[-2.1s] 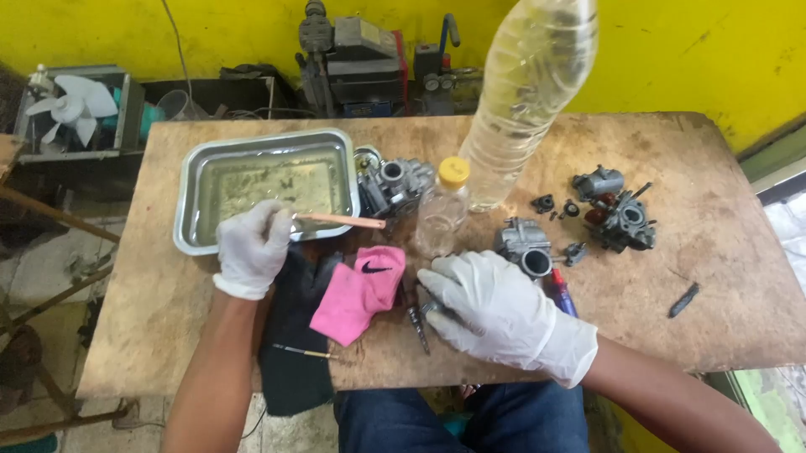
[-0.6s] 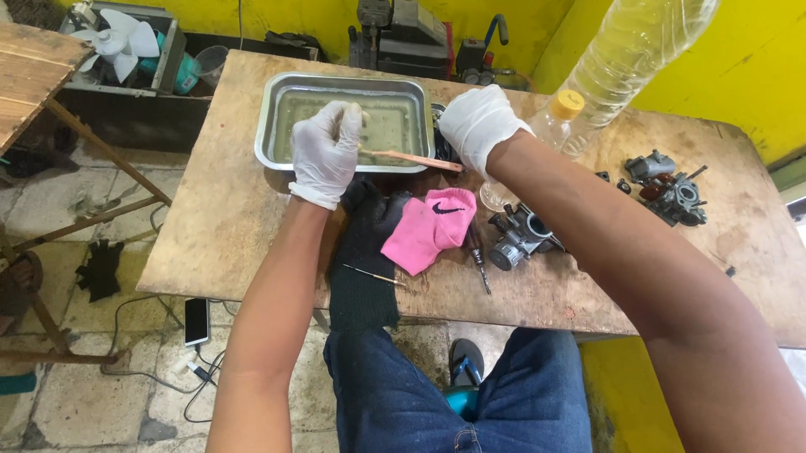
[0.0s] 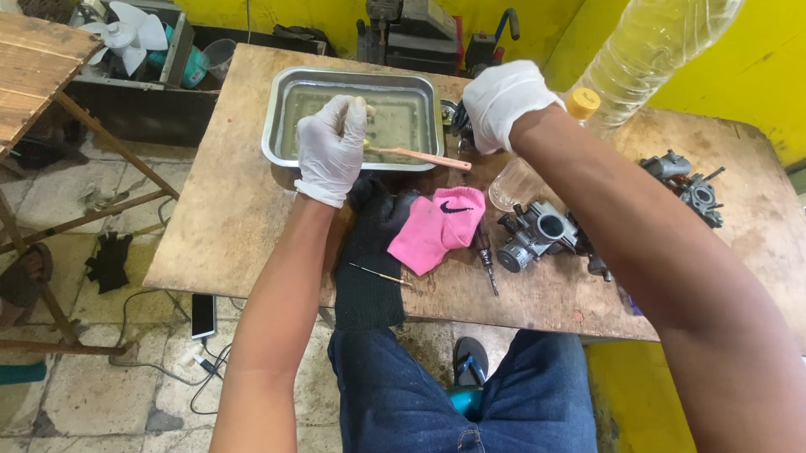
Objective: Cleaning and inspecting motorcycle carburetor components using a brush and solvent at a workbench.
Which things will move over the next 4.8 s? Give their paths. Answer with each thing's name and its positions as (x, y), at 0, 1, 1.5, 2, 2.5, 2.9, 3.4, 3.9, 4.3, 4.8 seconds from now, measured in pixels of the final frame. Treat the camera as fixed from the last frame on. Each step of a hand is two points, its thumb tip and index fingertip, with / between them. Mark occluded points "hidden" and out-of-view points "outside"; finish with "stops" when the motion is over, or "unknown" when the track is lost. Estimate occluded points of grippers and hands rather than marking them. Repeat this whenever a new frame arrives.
large grey metal carburetor body: (463, 122) (376, 196) (381, 206) (387, 197) (387, 198) (386, 198) (389, 198) (379, 197) stops
black rubber diaphragm with slide: hidden (366, 174) (372, 190) (384, 178) (383, 180) (383, 180) (383, 181) (373, 179) stops
left hand: (359, 101)/(371, 117) (329, 82)/(348, 93) (349, 86)/(365, 91) (329, 101)/(411, 94) (351, 138)/(419, 130) (363, 141)/(416, 130) (378, 156)/(422, 130) (370, 134)/(413, 127) (381, 131)/(417, 132) (373, 152)/(420, 134)
right hand: (488, 139)/(490, 122) (400, 228)/(395, 181) (406, 244)/(381, 179) (417, 233)/(411, 189) (411, 233)/(404, 187) (417, 239)/(392, 173) (412, 232)/(381, 162) (416, 219)/(382, 151) (423, 219)/(413, 156) (384, 244)/(420, 153)

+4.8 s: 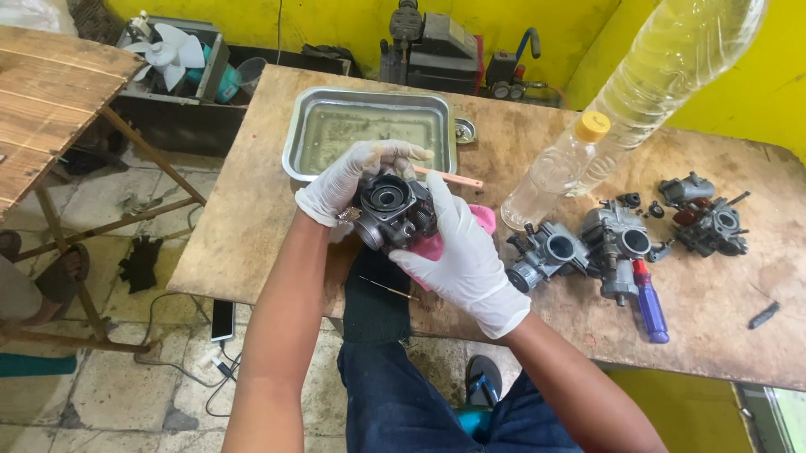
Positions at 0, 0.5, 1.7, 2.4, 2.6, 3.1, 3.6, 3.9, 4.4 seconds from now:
black rubber diaphragm with slide: (385, 196) (386, 194) (396, 206) (394, 212) (389, 218) (385, 225) (398, 215) stops
left hand: (383, 172)/(431, 155) (388, 171)/(429, 155) (371, 133)/(428, 148) (376, 135)/(427, 151) (387, 138)/(425, 157) (417, 159)/(412, 174) (409, 144)/(417, 172) (412, 145)/(414, 170) (410, 142)/(405, 173)
right hand: (394, 260)/(431, 172) (388, 256)/(432, 166) (420, 251)/(432, 162) (423, 246)/(424, 156) (427, 245)/(421, 172) (412, 228)/(406, 187) (404, 217)/(409, 187) (405, 221)/(410, 194) (424, 224)/(418, 185)

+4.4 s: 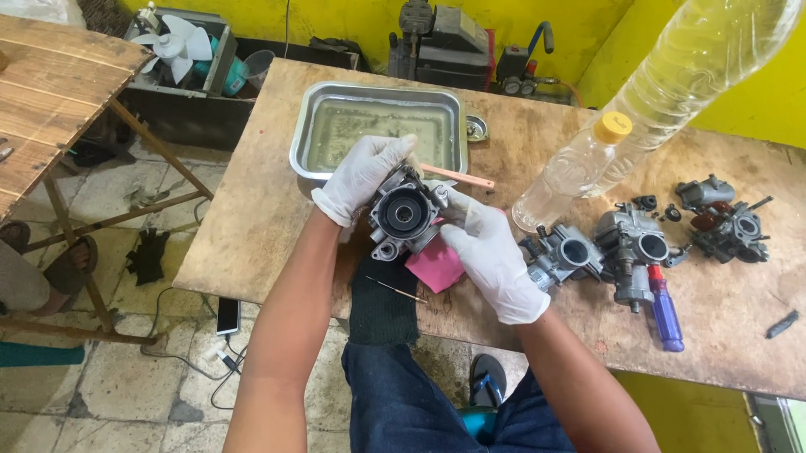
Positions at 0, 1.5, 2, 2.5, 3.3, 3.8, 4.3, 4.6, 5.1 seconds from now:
large grey metal carburetor body: (404, 214) (422, 216) (422, 216) (424, 216) (425, 214) (426, 212) (425, 212) (425, 210) (419, 207)
black rubber diaphragm with slide: (404, 211) (442, 212) (447, 210) (450, 210) (450, 205) (451, 203) (449, 203) (449, 201) (440, 197)
left hand: (421, 142)/(414, 174) (393, 117)/(411, 165) (395, 115)/(406, 170) (399, 117)/(406, 172) (400, 119)/(406, 168) (406, 123)/(409, 165) (409, 127)/(411, 166) (410, 128)/(411, 166) (405, 129)/(402, 162)
right hand: (433, 227)/(428, 186) (427, 240)/(422, 209) (449, 229)/(439, 187) (452, 228)/(431, 195) (444, 227)/(436, 197) (445, 226)/(441, 197) (446, 225)/(443, 197) (449, 226)/(444, 198) (445, 221)/(437, 192)

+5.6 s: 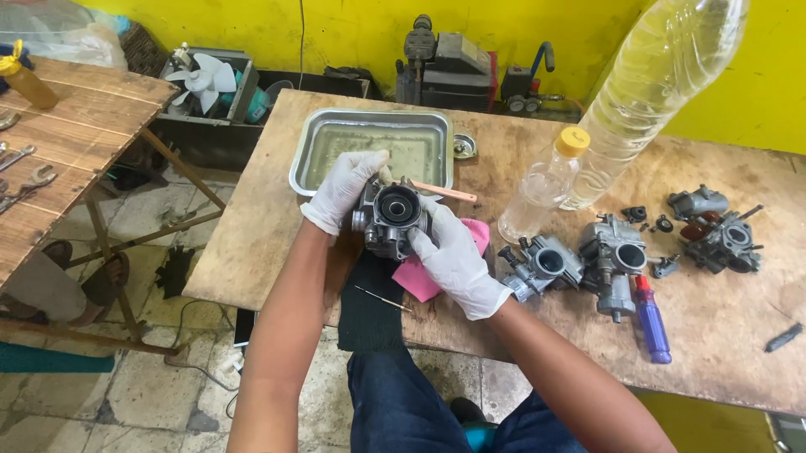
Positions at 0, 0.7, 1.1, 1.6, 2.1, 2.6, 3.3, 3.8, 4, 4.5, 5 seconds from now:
black rubber diaphragm with slide: (397, 206) (402, 197) (399, 198) (399, 198) (396, 201) (395, 199) (394, 198) (398, 188) (403, 183) (410, 176) (415, 173)
left hand: (396, 151)/(396, 172) (410, 149)/(402, 175) (397, 147)/(391, 175) (394, 147)/(394, 176) (395, 149)/(393, 175) (394, 150)/(392, 175) (393, 142)/(393, 171) (383, 138)/(397, 169) (384, 141)/(393, 171) (383, 144)/(397, 180) (394, 152)/(406, 183)
right hand: (413, 232)/(418, 195) (418, 234)/(428, 184) (400, 254)/(420, 176) (389, 259)/(422, 176) (387, 265)/(422, 178) (400, 253)/(425, 176) (409, 237)/(421, 194) (410, 229)/(423, 189) (422, 228)/(427, 202) (424, 218)/(419, 202) (429, 211)/(419, 204)

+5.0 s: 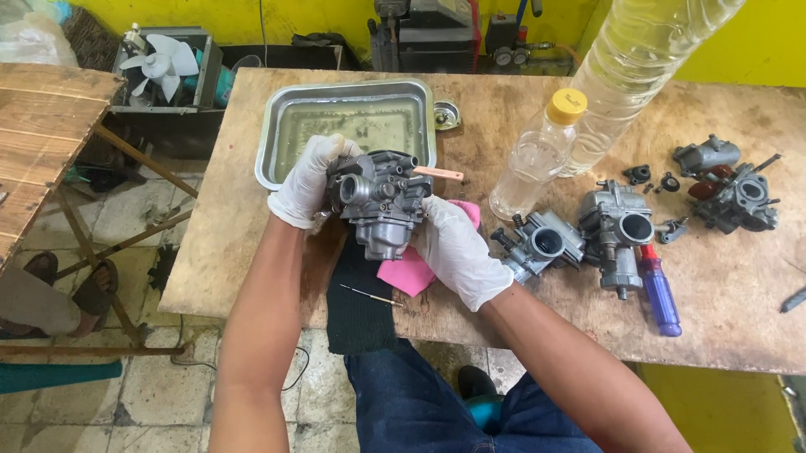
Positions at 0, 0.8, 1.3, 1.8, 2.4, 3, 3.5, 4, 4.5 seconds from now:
large grey metal carburetor body: (380, 203) (394, 212) (398, 212) (398, 213) (397, 213) (396, 214) (396, 216) (392, 215) (381, 218)
black rubber diaphragm with slide: (389, 156) hidden hidden hidden hidden hidden hidden hidden (392, 176)
left hand: (360, 137)/(379, 169) (372, 154)/(376, 166) (362, 155)/(369, 171) (363, 158)/(369, 173) (369, 157)/(377, 177) (364, 161)/(371, 178) (363, 156)/(375, 178) (362, 160)/(378, 173) (366, 165)/(377, 182)
right hand: (410, 196)/(399, 189) (431, 206)/(417, 200) (451, 208)/(437, 201) (441, 205)/(427, 199) (445, 208)/(432, 201) (434, 208)/(427, 202) (435, 210)/(422, 200) (428, 207)/(412, 195) (417, 197)/(408, 181)

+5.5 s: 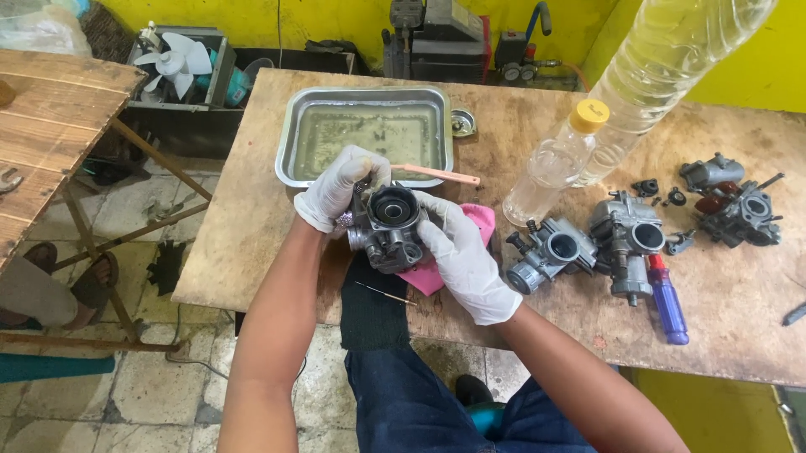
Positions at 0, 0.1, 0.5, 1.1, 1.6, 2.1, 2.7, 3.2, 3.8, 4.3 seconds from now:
black rubber diaphragm with slide: (393, 208) (392, 210) (391, 220) (392, 226) (392, 228) (392, 228) (393, 227) (396, 219) (410, 198) (418, 207)
left hand: (380, 160)/(386, 188) (379, 161)/(386, 191) (369, 166)/(383, 199) (369, 180)/(380, 210) (372, 189)/(382, 210) (370, 188)/(378, 212) (372, 186)/(373, 211) (372, 178)/(376, 206) (365, 163)/(389, 214) (383, 153)/(398, 187)
right hand: (405, 215)/(402, 188) (424, 216)/(419, 187) (406, 246)/(411, 195) (419, 243)/(419, 202) (438, 225)/(436, 202) (408, 224)/(416, 212) (403, 220)/(405, 212) (416, 202)/(413, 198) (425, 179)/(425, 178) (429, 179)/(432, 178)

